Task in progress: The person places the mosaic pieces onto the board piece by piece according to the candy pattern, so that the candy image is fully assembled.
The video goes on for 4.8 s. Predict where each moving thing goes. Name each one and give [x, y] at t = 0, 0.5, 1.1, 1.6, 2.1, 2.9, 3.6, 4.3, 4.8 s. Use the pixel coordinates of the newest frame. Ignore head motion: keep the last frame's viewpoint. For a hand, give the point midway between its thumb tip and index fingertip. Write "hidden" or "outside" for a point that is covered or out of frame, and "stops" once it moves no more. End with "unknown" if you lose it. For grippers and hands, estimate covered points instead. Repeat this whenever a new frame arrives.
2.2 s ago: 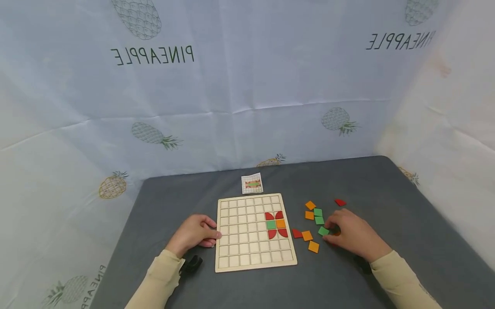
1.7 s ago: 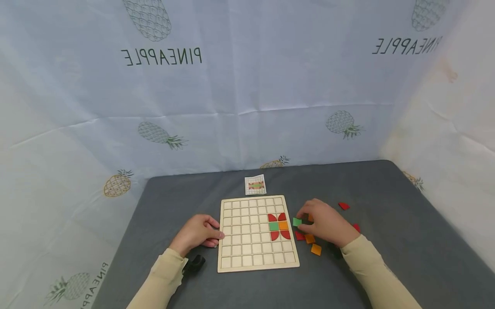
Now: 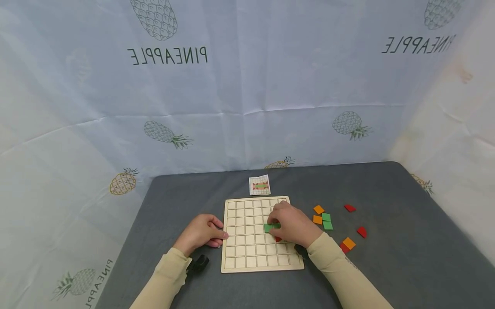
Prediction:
green square tile: [326, 217] [326, 217] [326, 217] [327, 215] [329, 214] [277, 217] [259, 228] stops
right hand: [270, 232] [304, 218] [327, 218] [329, 219] [332, 219] [280, 222] [260, 233] [260, 233] [271, 227]

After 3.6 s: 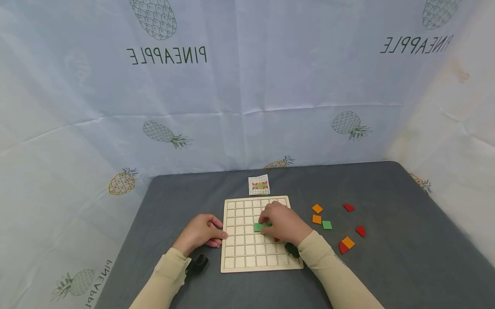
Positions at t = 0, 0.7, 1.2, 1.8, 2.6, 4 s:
green square tile: [327, 225] [327, 225] [327, 225] [327, 225] [325, 224] [248, 229]
right hand: [259, 232] [260, 233] [270, 227] [327, 230] [327, 230] [250, 233]

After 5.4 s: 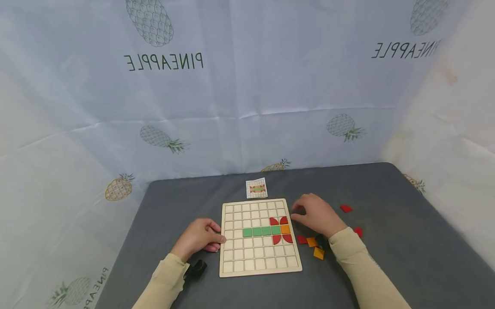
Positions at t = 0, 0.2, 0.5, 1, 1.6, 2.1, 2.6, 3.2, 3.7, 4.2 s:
orange square tile: [314, 210] [314, 210] [314, 211] [315, 210] [288, 210] [265, 217] [265, 219] stops
right hand: [293, 217] [313, 213] [318, 215] [320, 216] [291, 214] [268, 223] [267, 225] [267, 225] [295, 224] [342, 242]

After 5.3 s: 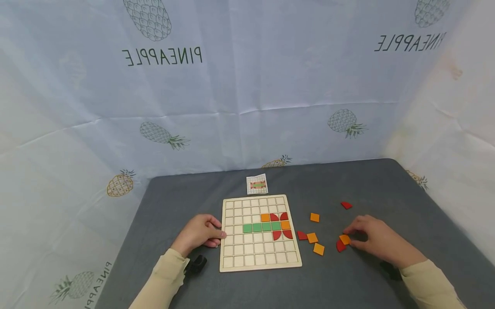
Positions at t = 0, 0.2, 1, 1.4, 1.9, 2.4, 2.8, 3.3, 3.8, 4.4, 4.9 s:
orange square tile: [345, 239] [345, 239] [289, 223] [270, 231] [268, 235] stops
orange square tile: [315, 217] [315, 217] [315, 217] [315, 217] [315, 217] [315, 217] [315, 217] [315, 217] [315, 216] [314, 217] [301, 213]
right hand: [350, 245] [349, 245] [292, 229] [274, 236] [271, 240] [271, 240] [287, 223] [312, 216] [316, 221] [318, 222] [302, 218]

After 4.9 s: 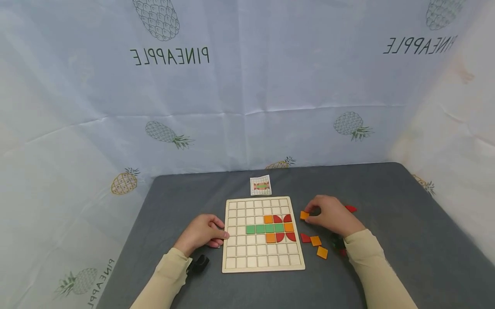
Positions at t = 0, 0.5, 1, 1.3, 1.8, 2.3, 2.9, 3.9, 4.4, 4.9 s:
orange square tile: [305, 215] [264, 215] [260, 218] stops
orange square tile: [323, 252] hidden hidden hidden hidden hidden [322, 252] [286, 239] [262, 238] [261, 239]
right hand: [305, 220] [266, 221] [261, 222] [260, 222] [260, 223] [285, 226] [326, 260] [291, 247] [266, 244] [264, 244]

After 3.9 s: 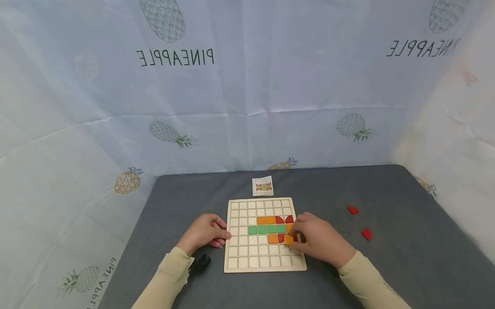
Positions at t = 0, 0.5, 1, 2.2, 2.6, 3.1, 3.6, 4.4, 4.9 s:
orange square tile: [288, 239] [264, 238] stops
red quarter-circle tile: [353, 209] [353, 209] [353, 209] hidden [352, 209] [353, 209] [334, 206] [258, 215] [254, 219]
right hand: [293, 247] [268, 244] [266, 244] [324, 219] [355, 217] [358, 217] [337, 212] [259, 220] [255, 224]

